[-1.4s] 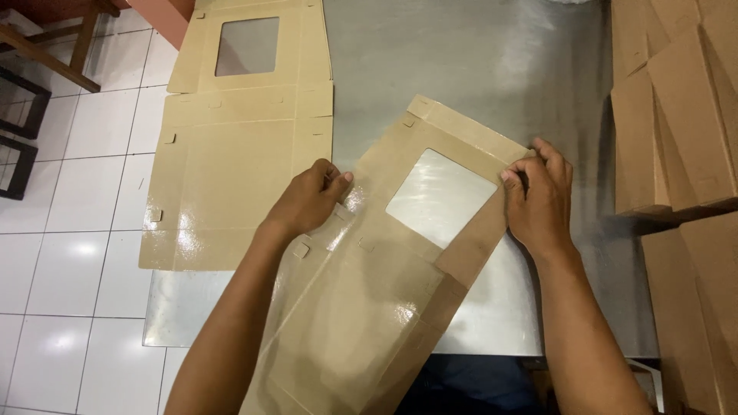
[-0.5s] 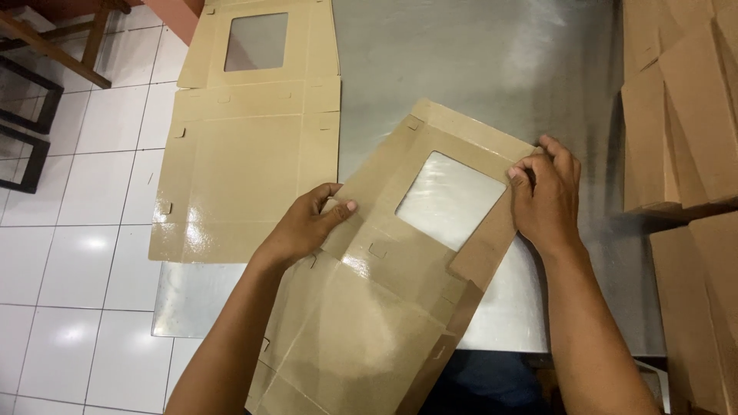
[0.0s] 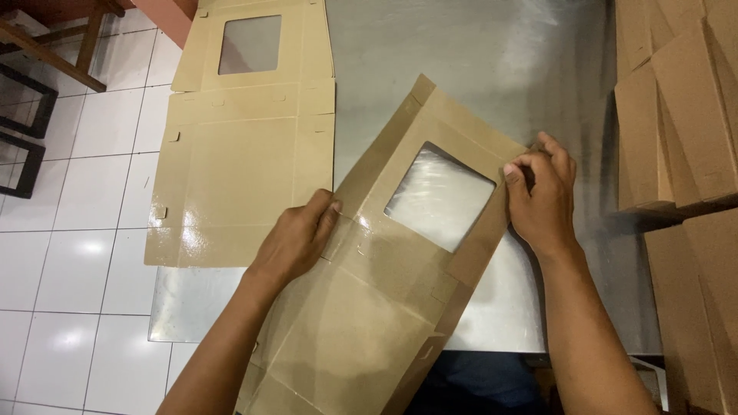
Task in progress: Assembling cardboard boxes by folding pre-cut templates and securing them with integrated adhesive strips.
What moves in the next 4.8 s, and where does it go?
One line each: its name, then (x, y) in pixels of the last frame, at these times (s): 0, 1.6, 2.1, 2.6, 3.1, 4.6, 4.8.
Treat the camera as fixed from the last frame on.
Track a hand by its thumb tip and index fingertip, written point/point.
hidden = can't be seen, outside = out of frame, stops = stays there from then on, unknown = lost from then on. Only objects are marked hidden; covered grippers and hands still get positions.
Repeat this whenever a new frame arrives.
cardboard box template with window: (371, 282) (377, 151) (431, 93) (420, 80) (421, 84) (412, 89) (413, 87)
left hand: (334, 208)/(332, 218) (343, 223)/(352, 226) (377, 281)/(374, 271) (390, 243)/(363, 207) (372, 229)/(369, 221) (354, 223)/(346, 217) (355, 220)/(344, 221)
right hand: (509, 165)/(515, 167) (528, 178)/(519, 170) (568, 20)/outside (540, 18)/outside (399, 201)/(387, 197) (391, 248)/(379, 249) (392, 247)/(376, 245)

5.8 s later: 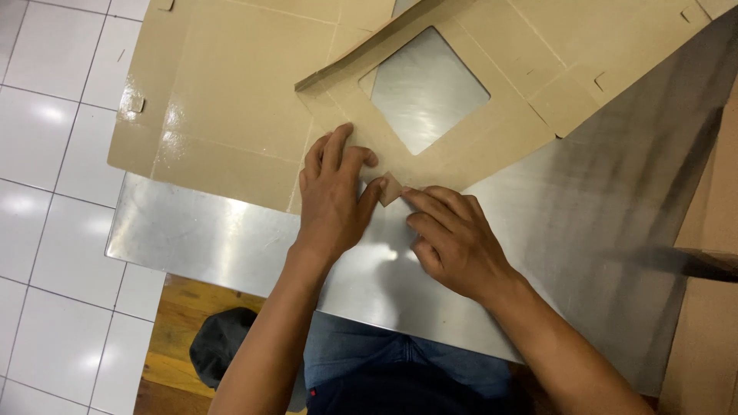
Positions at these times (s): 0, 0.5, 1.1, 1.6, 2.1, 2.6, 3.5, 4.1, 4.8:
cardboard box template with window: (528, 28) (514, 24) (519, 28) (514, 29) (521, 29) (516, 31) (535, 35) stops
left hand: (381, 182)/(371, 170) (378, 184)/(367, 176) (378, 183)/(368, 177) (378, 183)/(368, 178) (378, 184)/(368, 178) (379, 184)/(369, 178) (379, 184)/(373, 179) (417, 211)/(403, 192) (414, 179)/(400, 185)
right hand: (424, 228)/(405, 223) (406, 239)/(403, 242) (403, 248)/(400, 255) (404, 239)/(403, 249) (400, 248)/(397, 256) (395, 246)/(395, 252) (397, 249)/(395, 255) (539, 172)/(526, 153) (520, 164)/(524, 120)

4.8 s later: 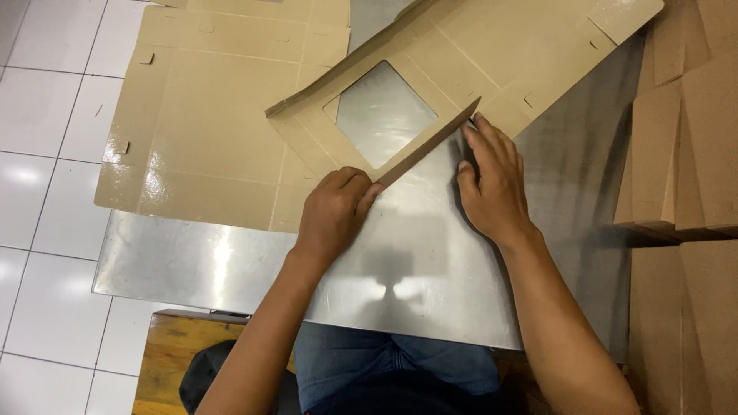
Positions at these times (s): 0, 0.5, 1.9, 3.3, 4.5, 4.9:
left hand: (379, 187)/(368, 194) (372, 184)/(363, 191) (370, 183)/(375, 172) (367, 183)/(372, 174) stops
right hand: (469, 165)/(465, 127) (458, 103)/(459, 96) (401, 196)/(385, 195) (463, 140)/(460, 143) (392, 208)/(386, 205) (458, 149)/(452, 145)

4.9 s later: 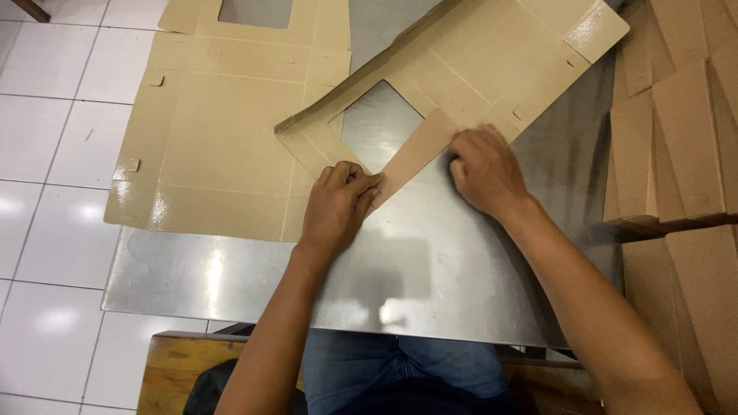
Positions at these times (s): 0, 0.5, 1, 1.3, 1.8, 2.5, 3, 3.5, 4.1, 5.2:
cardboard box template with window: (457, 74) (469, 70) (442, 84) (410, 123) (404, 123) (393, 116) (393, 115) (393, 114) (394, 115) (387, 113)
left hand: (374, 190)/(379, 179) (390, 184)/(383, 190) (342, 172)/(337, 182) (281, 214)/(273, 222) (403, 211)/(400, 187) (391, 174)/(380, 169) (389, 171)/(388, 158) (385, 168)/(389, 158) (385, 169)/(373, 145) (385, 168)/(372, 140)
right hand: (459, 158)/(453, 154) (476, 152)/(476, 117) (464, 159)/(466, 133) (441, 182)/(430, 173) (441, 184)/(429, 177) (429, 175)/(421, 154) (426, 179)/(416, 165) (411, 198)/(404, 200) (407, 200)/(405, 204) (401, 141)/(391, 124)

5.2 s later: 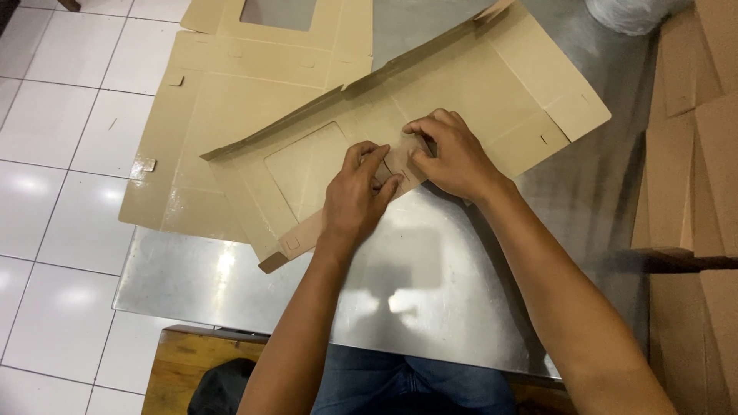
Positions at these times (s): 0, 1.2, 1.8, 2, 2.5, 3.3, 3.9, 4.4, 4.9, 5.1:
cardboard box template with window: (404, 124) (408, 127) (409, 126) (410, 125) (410, 125) (410, 124) (410, 124) (390, 145) (389, 146) (380, 131)
left hand: (399, 181)/(387, 151) (399, 181)/(396, 167) (399, 181)/(397, 166) (400, 180)/(396, 168) (400, 181)/(397, 167) (398, 181)/(397, 166) (400, 180)/(398, 165) (367, 201)/(368, 186) (353, 204)/(336, 197) (349, 178)/(328, 173)
right hand: (417, 154)/(408, 135) (442, 190)/(437, 194) (425, 216)/(428, 221) (439, 209)/(441, 214) (429, 212)/(431, 219) (438, 206)/(437, 213) (450, 203)/(450, 211) (545, 170)/(534, 152) (556, 164)/(574, 141) (565, 161)/(572, 143)

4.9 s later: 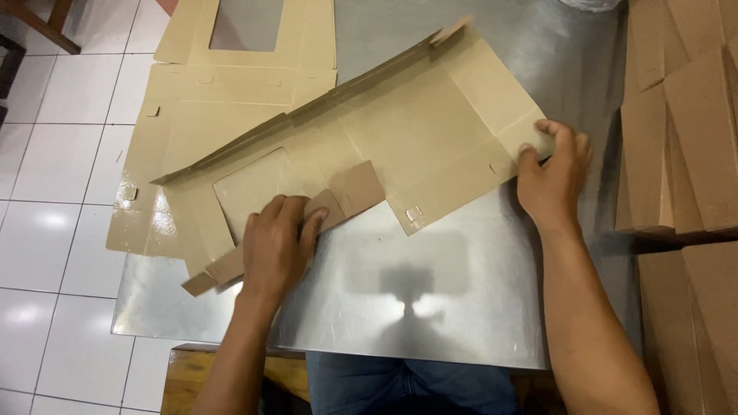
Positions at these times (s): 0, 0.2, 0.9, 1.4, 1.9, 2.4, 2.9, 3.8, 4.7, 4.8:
cardboard box template with window: (353, 152) (337, 139) (308, 160) (309, 160) (304, 155) (305, 150) (298, 148) stops
left hand: (323, 213)/(306, 207) (308, 188)/(287, 186) (367, 253)/(351, 209) (361, 225)/(357, 201) (347, 188)/(336, 165) (342, 177)/(334, 153) (339, 178)/(344, 164) stops
right hand: (525, 151)/(539, 127) (532, 147)/(536, 129) (498, 152)/(496, 137) (498, 153)/(493, 139) (470, 166)/(462, 148) (425, 183)/(423, 157) (404, 202)/(388, 180) (379, 219)/(376, 212) (396, 201)/(400, 195) (378, 212)/(381, 205)

